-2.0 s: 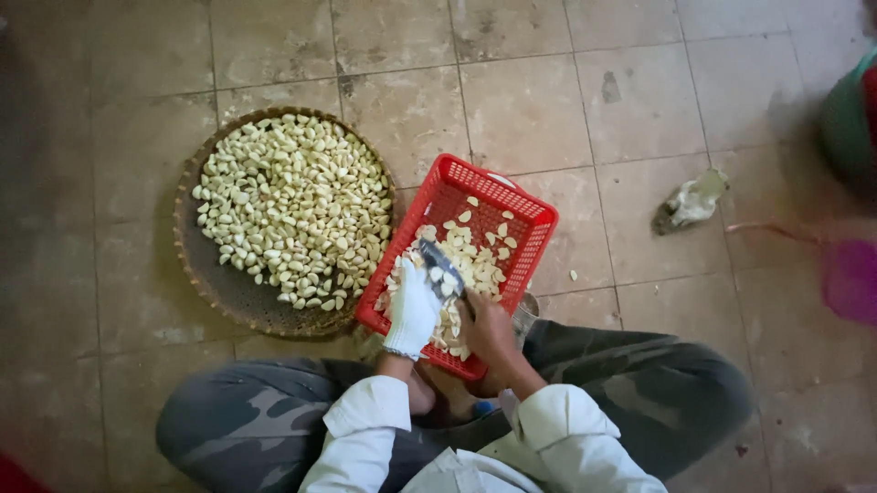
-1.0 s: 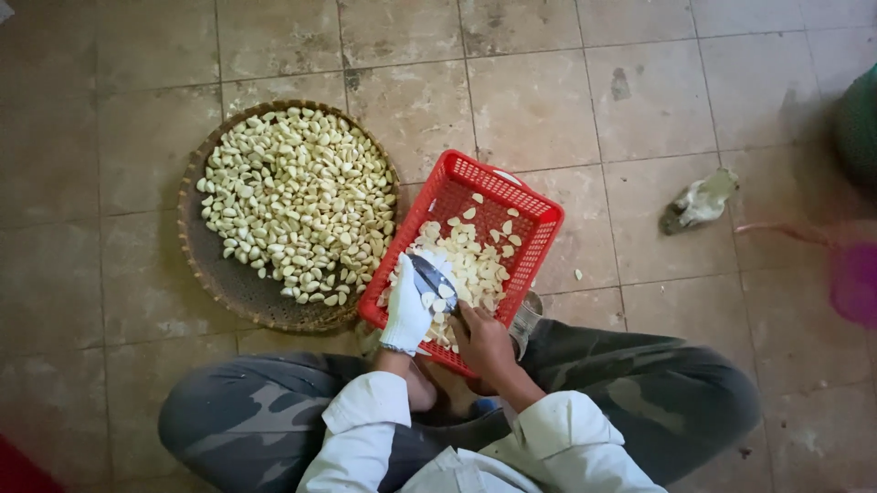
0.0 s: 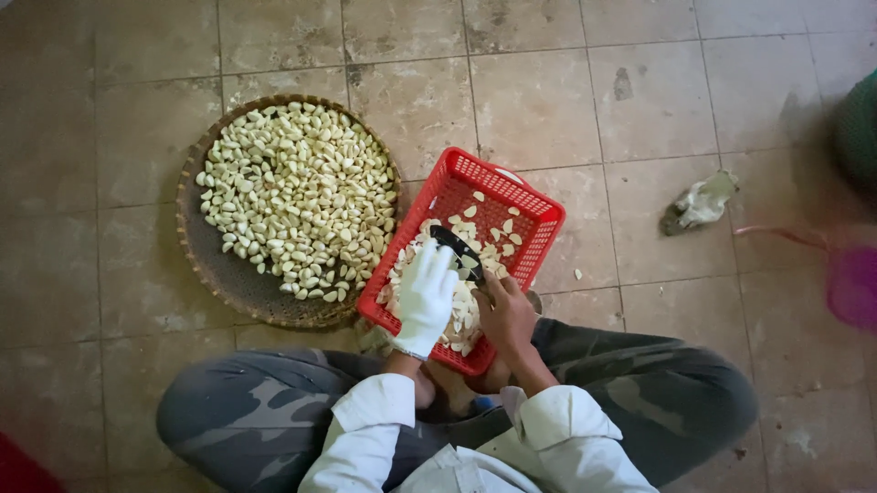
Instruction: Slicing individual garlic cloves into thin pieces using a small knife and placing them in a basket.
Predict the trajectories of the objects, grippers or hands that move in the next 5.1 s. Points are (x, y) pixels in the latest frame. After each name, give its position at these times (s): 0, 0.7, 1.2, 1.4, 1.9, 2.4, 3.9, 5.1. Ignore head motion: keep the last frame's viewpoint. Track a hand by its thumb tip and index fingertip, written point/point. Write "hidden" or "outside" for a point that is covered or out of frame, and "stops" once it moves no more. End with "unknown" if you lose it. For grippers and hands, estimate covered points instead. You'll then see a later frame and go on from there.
small dark-bladed slicing knife: (460, 257) (466, 256) (466, 259) (467, 260) (469, 260) (471, 259) (460, 263) (432, 293)
left hand: (455, 271)/(451, 247) (460, 289)/(455, 273) (377, 253)/(380, 250) (375, 252)/(379, 255) (396, 240)/(393, 235) (365, 234)/(361, 238) (456, 300)/(454, 287) (409, 267)/(421, 269)
right hand: (473, 289)/(483, 269) (478, 293)/(489, 271) (479, 296)/(490, 274) (480, 296)/(492, 275) (482, 297)/(493, 276) (483, 296)/(493, 277) (452, 313)/(466, 295) (447, 322)/(455, 303)

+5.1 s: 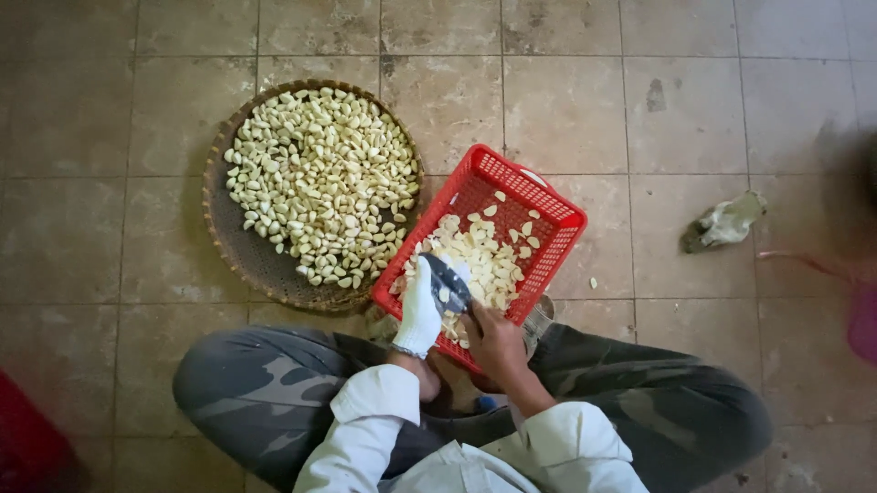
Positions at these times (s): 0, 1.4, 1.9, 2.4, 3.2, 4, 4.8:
small dark-bladed slicing knife: (449, 286) (458, 277) (466, 268) (477, 264) (471, 260) (501, 246) (442, 292)
left hand: (430, 258)/(440, 261) (437, 279)/(435, 252) (460, 261)/(459, 280) (463, 290)/(463, 286) (354, 227)/(352, 232) (473, 305)/(482, 282) (402, 260)/(427, 256)
right hand: (463, 316)/(472, 298) (471, 312)/(479, 295) (480, 300)/(490, 280) (486, 300)/(498, 280) (477, 296)/(492, 278) (486, 294)/(492, 296) (461, 323)/(468, 308)

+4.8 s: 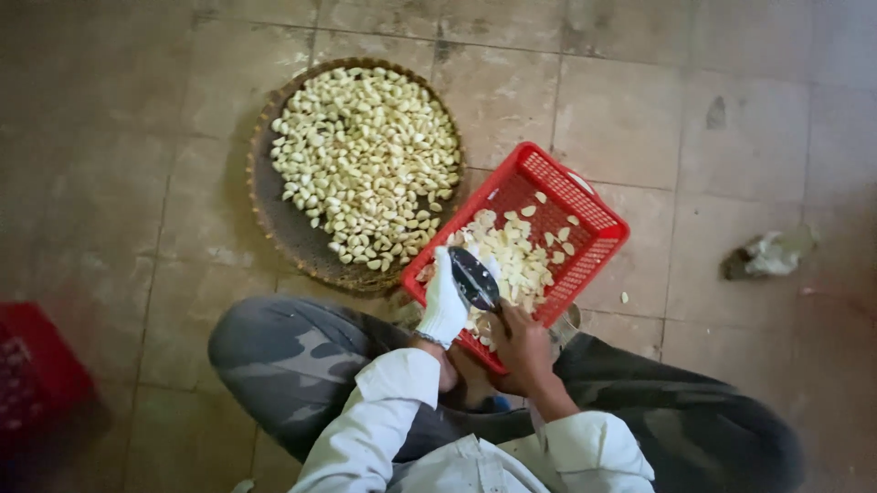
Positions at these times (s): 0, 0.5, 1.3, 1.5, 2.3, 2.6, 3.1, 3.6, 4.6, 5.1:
small dark-bladed slicing knife: (477, 283) (474, 278) (490, 265) (485, 272) (471, 277) (487, 262) (493, 259) (488, 261) (493, 259) (509, 251)
peeled garlic clove: hidden (469, 284) (483, 274) (479, 283) (471, 285) (476, 273) (482, 272) (479, 273) (480, 270) hidden
left hand: (443, 246)/(466, 246) (459, 245)/(474, 247) (470, 254)/(479, 255) (465, 243)/(480, 241) (443, 219)/(483, 216) (444, 238)/(475, 237) (485, 272)/(486, 250) (466, 241)/(484, 242) (462, 238)/(486, 247) (502, 276)/(495, 277)
right hand: (493, 316)/(501, 302) (489, 310)/(497, 293) (498, 299)/(505, 288) (496, 309)/(503, 292) (485, 315)/(493, 298) (496, 300)/(505, 285) (502, 295)/(511, 281) (500, 297)/(507, 285) (502, 296)/(513, 281) (514, 288)/(529, 270)

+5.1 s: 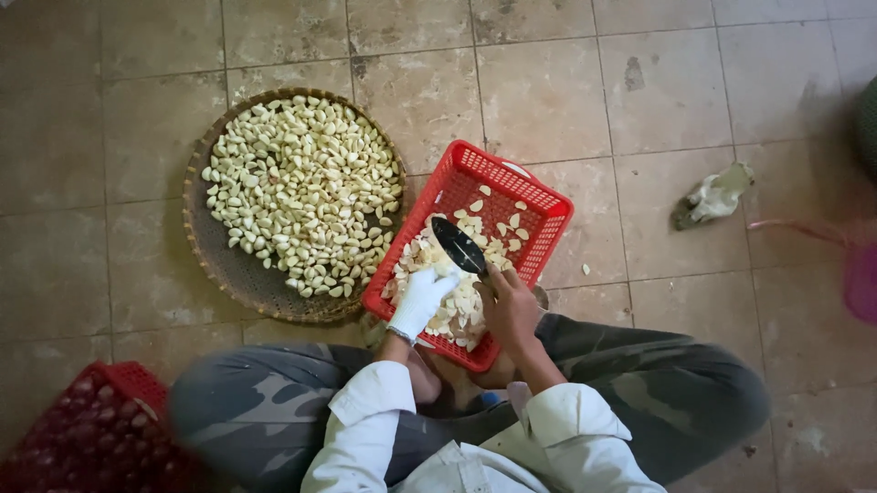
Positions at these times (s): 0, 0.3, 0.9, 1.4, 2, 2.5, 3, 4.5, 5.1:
small dark-bladed slicing knife: (462, 249) (463, 251) (461, 255) (460, 254) (468, 249) (469, 246) (447, 253) (442, 263) (455, 242)
left hand: (461, 275)/(456, 277) (448, 282)/(444, 283) (340, 259)/(341, 258) (356, 247)/(355, 250) (451, 279)/(455, 271) (422, 259)/(434, 266) (421, 251)/(430, 262) (442, 280)/(431, 258) (446, 276)/(446, 260)
right hand: (473, 285)/(485, 265) (475, 289)/(486, 268) (472, 293)/(486, 272) (469, 292)/(484, 272) (458, 292)/(469, 283) (469, 288)/(472, 281) (461, 288)/(468, 273) (456, 293)/(464, 283) (466, 275)/(475, 264)

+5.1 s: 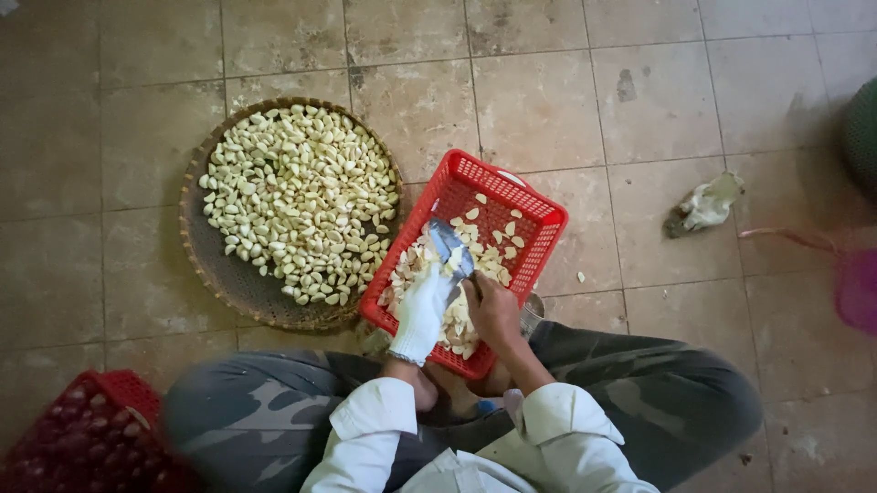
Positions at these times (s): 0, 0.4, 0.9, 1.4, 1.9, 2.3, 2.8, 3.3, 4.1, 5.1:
small dark-bladed slicing knife: (454, 252) (441, 278) (453, 255) (455, 260) (451, 266) (460, 260) (457, 258) (465, 253) (449, 263) (448, 268)
peeled garlic clove: (448, 267) (439, 288) (452, 273) hidden hidden hidden hidden hidden hidden hidden
left hand: (446, 285)/(446, 269) (429, 287)/(420, 264) (446, 272)/(449, 279) (435, 265)/(436, 271) (459, 282)/(456, 276) (360, 250)/(364, 246) (354, 263)/(346, 255) (354, 243)/(357, 242) (441, 288)/(442, 279) (412, 267)/(429, 265)
right hand: (465, 284)/(473, 273) (456, 311)/(465, 294) (465, 289)/(476, 274) (468, 293)/(481, 274) (465, 300)/(477, 281) (470, 296)/(484, 277) (467, 293)/(480, 280) (458, 292)/(478, 279) (456, 308)/(470, 281) (458, 305)/(469, 288)

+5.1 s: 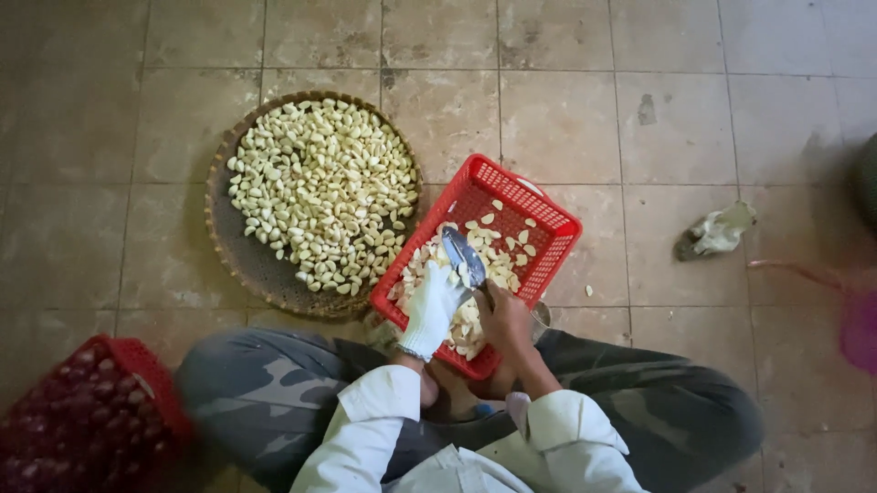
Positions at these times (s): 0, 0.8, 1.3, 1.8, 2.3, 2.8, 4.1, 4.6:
small dark-bladed slicing knife: (465, 260) (465, 255) (457, 269) (459, 264) (465, 266) (472, 258) (497, 253) (483, 261)
left hand: (431, 255)/(447, 254) (427, 245)/(451, 245) (443, 276)/(447, 259) (452, 259)/(454, 282) (470, 287)/(467, 293) (342, 233)/(343, 231) (475, 294)/(478, 288) (436, 270)/(450, 271)
right hand: (472, 296)/(483, 281) (475, 290)/(484, 276) (472, 303)/(482, 287) (473, 302)/(483, 283) (480, 304)/(488, 283) (482, 297)/(493, 286) (488, 304)/(497, 297) (484, 300)/(486, 305)

